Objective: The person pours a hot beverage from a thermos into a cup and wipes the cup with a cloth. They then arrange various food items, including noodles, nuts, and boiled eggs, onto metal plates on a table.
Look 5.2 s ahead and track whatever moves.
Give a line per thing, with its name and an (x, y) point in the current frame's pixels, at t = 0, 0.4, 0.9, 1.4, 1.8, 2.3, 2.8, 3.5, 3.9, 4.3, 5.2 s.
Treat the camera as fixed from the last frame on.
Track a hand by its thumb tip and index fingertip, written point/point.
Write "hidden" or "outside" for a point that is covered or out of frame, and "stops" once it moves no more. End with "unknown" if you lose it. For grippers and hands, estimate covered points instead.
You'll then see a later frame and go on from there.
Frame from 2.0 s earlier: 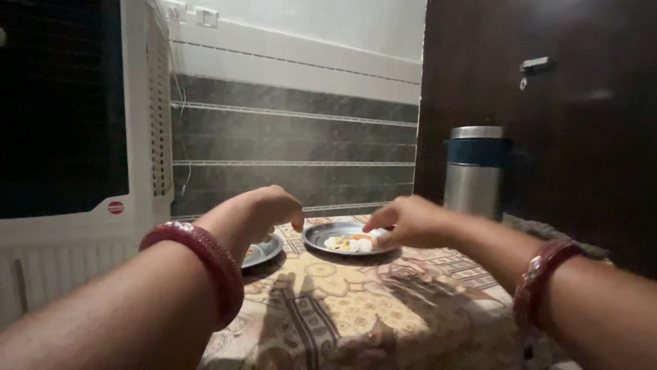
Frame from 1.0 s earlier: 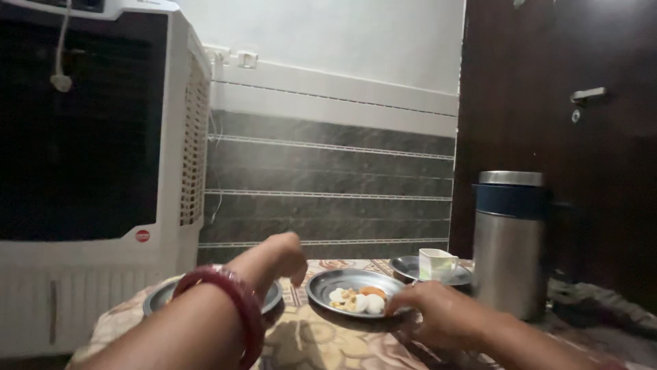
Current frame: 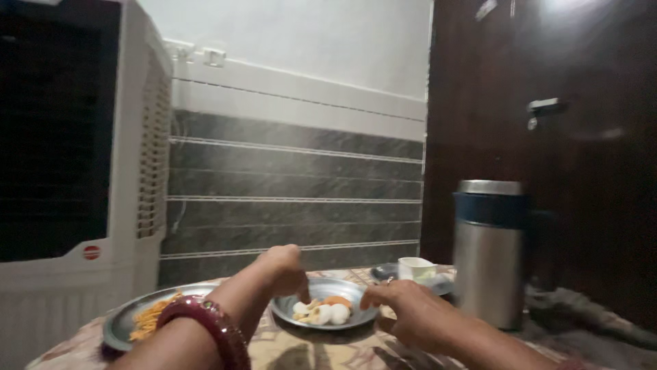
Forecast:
steel thermos with blue handle: (489, 254) (489, 254) (493, 252) (507, 250) (547, 263) (555, 275) (511, 243) (482, 235) (495, 239) stops
small white cup: (416, 271) (416, 271) (416, 271) (416, 271) (416, 271) (416, 271) (424, 297) (415, 270) (421, 284) (422, 295) (370, 346)
small plain steel plate: (411, 279) (411, 279) (411, 279) (428, 285) (429, 306) stops
grey cloth: (585, 314) (585, 314) (585, 314) (585, 314) (585, 314) (585, 314) (585, 314) (585, 314) (585, 314) (544, 296) (540, 283)
left hand: (306, 304)/(292, 278) (397, 275)/(383, 258) (396, 311)/(391, 297) (408, 316)/(416, 312) (404, 306)/(415, 292) (400, 294)/(386, 276) (426, 307)/(406, 296) (415, 277)/(400, 276) (418, 284)/(403, 286) (415, 289)/(405, 292) (382, 285)/(359, 281)
right hand: (376, 329)/(363, 313) (495, 258)/(482, 230) (520, 240)/(528, 191) (549, 232)/(540, 186) (576, 206)/(544, 182) (536, 218)/(492, 202) (539, 209)/(519, 177) (495, 227)/(499, 193) (510, 293)/(524, 269) (527, 327)/(536, 310) (473, 270)/(478, 264)

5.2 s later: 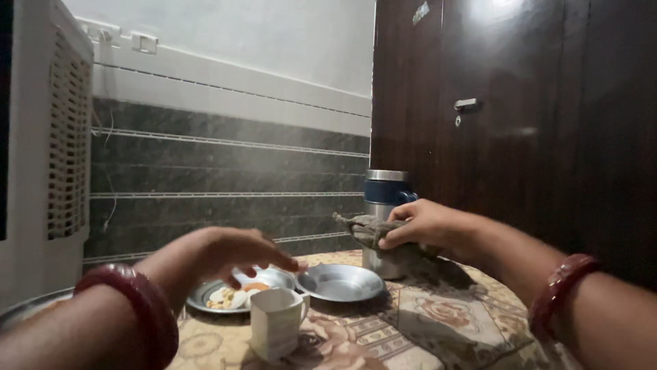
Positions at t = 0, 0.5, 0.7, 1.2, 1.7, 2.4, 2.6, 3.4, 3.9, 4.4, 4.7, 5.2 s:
small white cup: (276, 323) (276, 323) (276, 323) (276, 323) (276, 323) (276, 323) (276, 323) (276, 323) (301, 293) (345, 201) (360, 169) (386, 186)
small plain steel plate: (340, 283) (340, 283) (339, 291) (349, 297) (353, 292) (355, 285) (353, 286) (356, 271) stops
grey cloth: (395, 245) (334, 272) (331, 275) (341, 277) (356, 269) (368, 254) (353, 276) (406, 275) (373, 283) (374, 220) (370, 203) (409, 242)
left hand: (297, 267)/(280, 265) (292, 268)/(284, 264) (293, 279)/(287, 278) (306, 285)/(310, 283) (308, 287)/(307, 290) (302, 287)/(307, 287) (301, 288)/(306, 288) (301, 263)/(300, 265) (313, 288)/(297, 284) (367, 187)/(335, 195) (375, 174)/(339, 192) (380, 179)/(359, 190)
right hand: (382, 246)/(388, 241) (326, 289)/(324, 257) (331, 288)/(324, 261) (356, 311)/(333, 302) (362, 298)/(346, 266) (388, 276)/(358, 261) (392, 302)/(359, 284) (425, 300)/(407, 276) (367, 270)/(360, 258) (369, 186)/(359, 186) (377, 187)/(374, 187) (430, 171)/(393, 173)

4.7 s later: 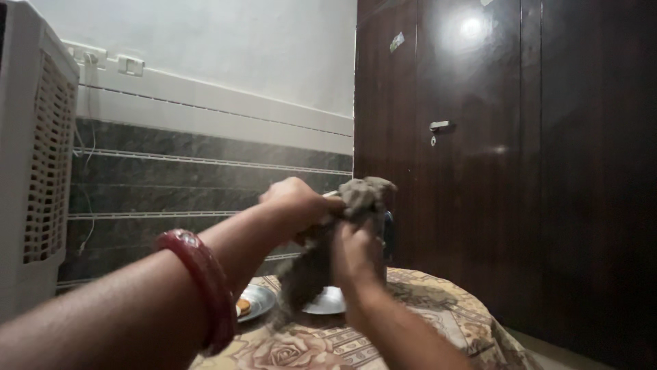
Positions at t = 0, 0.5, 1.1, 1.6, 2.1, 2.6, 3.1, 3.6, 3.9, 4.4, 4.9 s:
small white cup: (328, 200) (351, 217) (346, 211) (350, 203) (360, 198) (319, 213) (359, 211) (322, 249) (323, 261) (316, 285) (313, 291)
grey cloth: (334, 236) (372, 275) (377, 266) (363, 253) (366, 240) (402, 273) (390, 278) (496, 304) (452, 289) (440, 308) (440, 308)
left hand: (345, 204)/(312, 221) (348, 209)/(330, 219) (356, 208)/(350, 214) (354, 206)/(351, 198) (366, 197)/(364, 205) (329, 209)/(310, 201) (360, 203)/(360, 205) (331, 244)/(318, 236) (330, 263)/(308, 248) (322, 290)/(296, 264) (327, 305)/(304, 286)
right hand: (347, 217)/(346, 215) (397, 201)/(362, 203) (380, 185)/(356, 198) (375, 213)/(348, 215) (388, 208)/(364, 199) (397, 203)/(384, 218) (388, 221)/(364, 229) (466, 241)/(460, 245) (436, 279)/(442, 256) (413, 203)/(431, 196) (383, 224)/(396, 204)

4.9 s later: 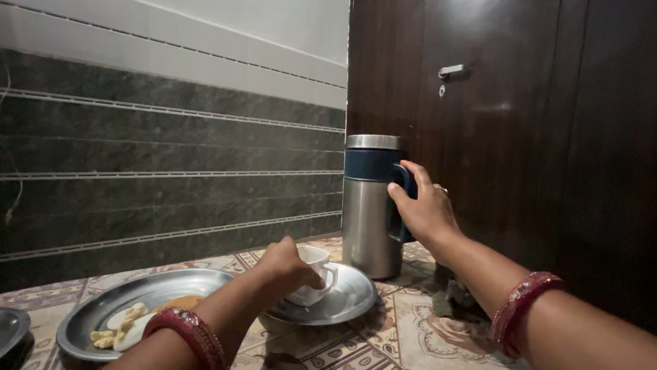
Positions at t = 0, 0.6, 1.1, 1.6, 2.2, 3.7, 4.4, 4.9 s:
steel thermos with blue handle: (374, 208) (386, 207) (420, 253) (429, 302) (397, 270) (385, 270) (364, 234) (361, 225)
small white cup: (309, 274) (298, 274) (301, 297) stops
left hand: (323, 285)/(295, 261) (302, 280)/(289, 256) (267, 240)/(278, 228) (273, 232)/(288, 204) (270, 232)/(291, 212) (330, 214)/(330, 209) (296, 189)/(296, 205) (291, 193)/(292, 205)
right hand: (393, 188)/(408, 163) (436, 187)/(422, 140) (426, 181)/(387, 153) (396, 190)/(361, 182) (368, 190)/(337, 192) (325, 199)/(315, 197) (318, 175)/(297, 180) (318, 173)/(293, 179)

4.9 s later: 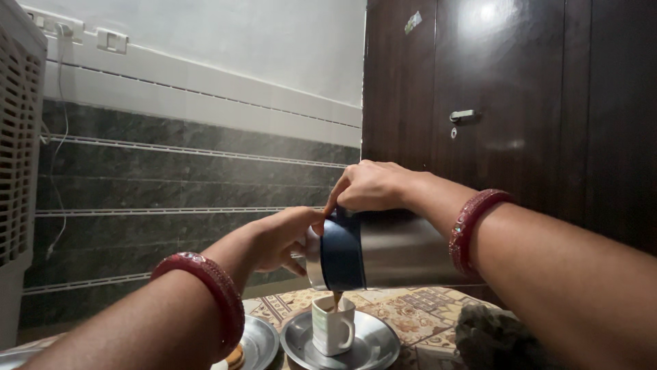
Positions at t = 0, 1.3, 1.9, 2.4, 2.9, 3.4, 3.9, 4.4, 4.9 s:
steel thermos with blue handle: (395, 250) (395, 257) (421, 262) (410, 229) (411, 236) (404, 235) stops
small white cup: (333, 326) (333, 326) (333, 326) (333, 326) (333, 326) (333, 326) (345, 318) (362, 342) (362, 350)
small plain steel plate: (340, 340) (340, 340) (340, 340) (340, 340) (340, 340) (339, 318) (355, 340) (378, 360) (378, 369)
left hand: (327, 221)/(325, 232) (324, 231)/(327, 246) (320, 227)/(325, 235) (327, 257)/(325, 272) (330, 260)/(327, 276) (318, 263)/(315, 282) (312, 272)/(308, 288) (319, 293)/(319, 320) (269, 285)/(267, 295)
right hand: (352, 204)/(329, 209) (351, 215)/(326, 220) (416, 193)/(393, 185) (435, 192)/(429, 172) (442, 210)/(442, 189) (435, 208)/(451, 188) (409, 314)/(393, 312) (418, 332)/(402, 325) (401, 322)/(383, 288)

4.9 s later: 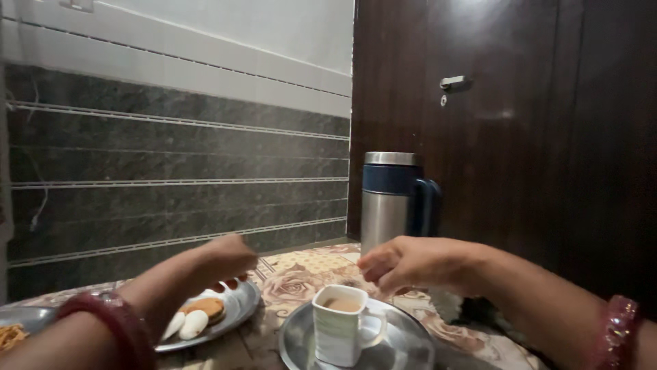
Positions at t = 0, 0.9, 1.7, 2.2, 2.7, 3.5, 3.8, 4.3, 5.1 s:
small white cup: (340, 325) (337, 319) (336, 323) (338, 331) (338, 331) (329, 317) (317, 307) (311, 292) (314, 293)
small plain steel plate: (356, 341) (356, 341) (356, 341) (356, 341) (356, 341) (345, 340) (332, 323) (324, 307) (332, 309)
steel plate with eggs, nuts and biscuits: (190, 313) (192, 313) (198, 310) (202, 309) (197, 303) (170, 301) (170, 301) (170, 301) (196, 304)
left hand: (251, 263)/(250, 273) (205, 283)/(207, 286) (261, 290)/(258, 297) (235, 277)/(236, 279) (182, 289)/(183, 290) (284, 307)/(276, 320) (272, 305)/(265, 313) (270, 295)/(266, 299) (164, 331)/(164, 335)
right hand: (378, 298)/(363, 265) (353, 334)/(336, 287) (355, 345)/(334, 287) (370, 275)/(339, 239) (251, 300)/(231, 273) (401, 317)/(399, 308) (382, 308)/(382, 298) (367, 296)/(368, 288) (218, 350)/(208, 337)

